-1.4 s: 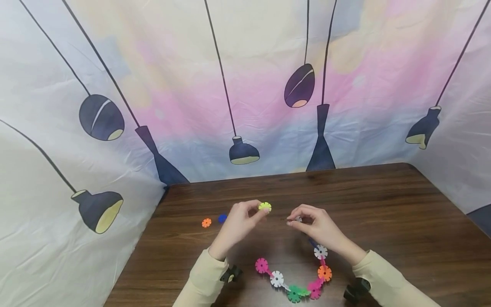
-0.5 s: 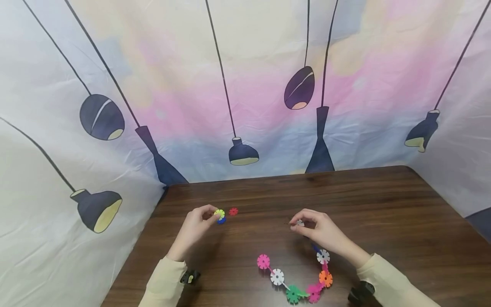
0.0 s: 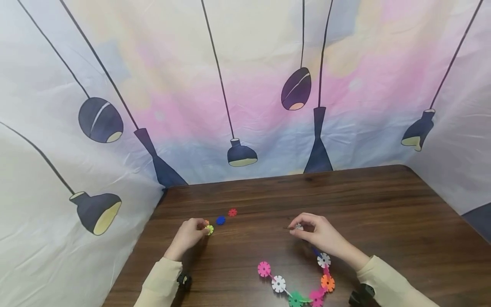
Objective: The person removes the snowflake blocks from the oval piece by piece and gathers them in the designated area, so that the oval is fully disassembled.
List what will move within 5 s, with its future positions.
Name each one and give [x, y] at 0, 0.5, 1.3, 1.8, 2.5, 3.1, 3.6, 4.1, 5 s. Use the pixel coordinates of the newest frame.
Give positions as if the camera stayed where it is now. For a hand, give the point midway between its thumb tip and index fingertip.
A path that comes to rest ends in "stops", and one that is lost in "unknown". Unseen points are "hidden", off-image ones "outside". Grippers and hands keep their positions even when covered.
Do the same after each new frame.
brown snowflake block: [288, 228] [288, 227] [290, 226] [287, 226] [283, 226] [280, 228] [276, 227] stops
white snowflake block: [298, 227] [298, 226] [299, 225] [297, 225] [294, 225] [289, 227] [285, 227] [284, 229] [284, 225]
multicolored snowflake block chain: [318, 298] [317, 298] [318, 297] [317, 297] [316, 296] [315, 296] [315, 292] [317, 294] [317, 286]
left hand: [202, 230] [200, 230] [223, 220] [250, 217] [269, 228] [272, 231] stops
right hand: [285, 231] [284, 230] [285, 230] [284, 229] [281, 230] [278, 229] stops

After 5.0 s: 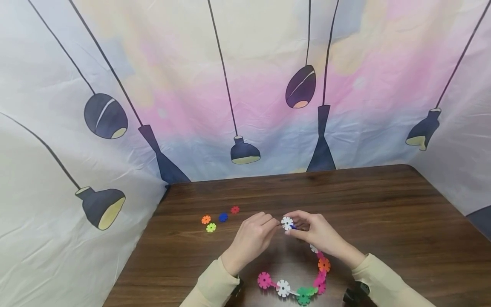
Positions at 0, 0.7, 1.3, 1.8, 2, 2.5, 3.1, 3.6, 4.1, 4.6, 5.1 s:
brown snowflake block: [279, 223] [280, 223] [278, 225] [279, 226] [279, 225] [279, 221] [230, 194] [198, 201] [192, 219] [194, 232] [194, 233]
left hand: [274, 229] [273, 228] [275, 230] [274, 232] [274, 232] [273, 225] [223, 195] [190, 201] [185, 220] [186, 233] [185, 234]
right hand: [278, 226] [279, 223] [279, 229] [278, 228] [279, 227] [281, 223] [285, 218] [286, 220] stops

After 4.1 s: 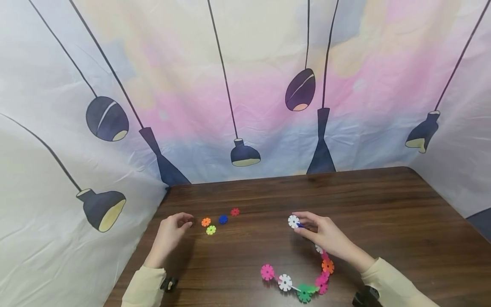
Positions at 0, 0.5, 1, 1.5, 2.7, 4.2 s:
brown snowflake block: [192, 221] [194, 234] stops
white snowflake block: [294, 222] [293, 223] [293, 223] [292, 223] [287, 223] [285, 228]
left hand: [185, 222] [186, 234] [185, 235] [186, 235] [252, 217] [276, 229]
right hand: [288, 224] [288, 224] [287, 224] [287, 225] [282, 227] [280, 231]

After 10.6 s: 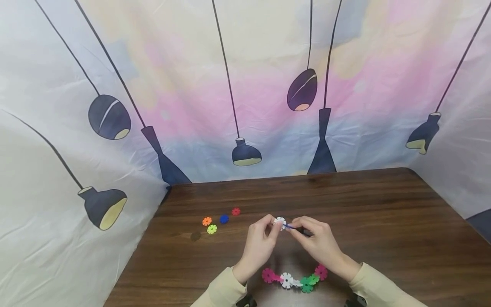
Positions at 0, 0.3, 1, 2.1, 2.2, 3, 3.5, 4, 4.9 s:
white snowflake block: [280, 223] [280, 221] [244, 206] [230, 228] stops
left hand: [276, 227] [276, 225] [241, 209] [223, 230] [223, 230] [243, 220] [271, 226] [279, 231] [272, 228]

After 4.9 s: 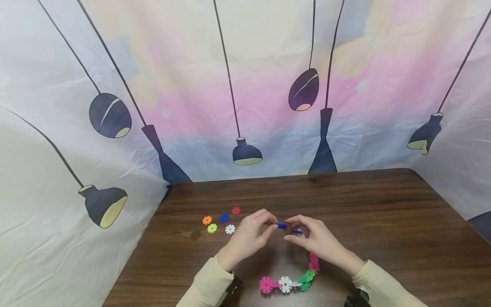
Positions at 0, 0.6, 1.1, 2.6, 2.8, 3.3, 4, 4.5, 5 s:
blue snowflake block: [282, 226] [277, 233] [277, 234] [277, 234] [275, 230] [261, 218] [227, 206] [229, 202] [247, 203]
left hand: [272, 228] [273, 239] [272, 239] [270, 239] [268, 234] [256, 223] [222, 210] [223, 204] [241, 202]

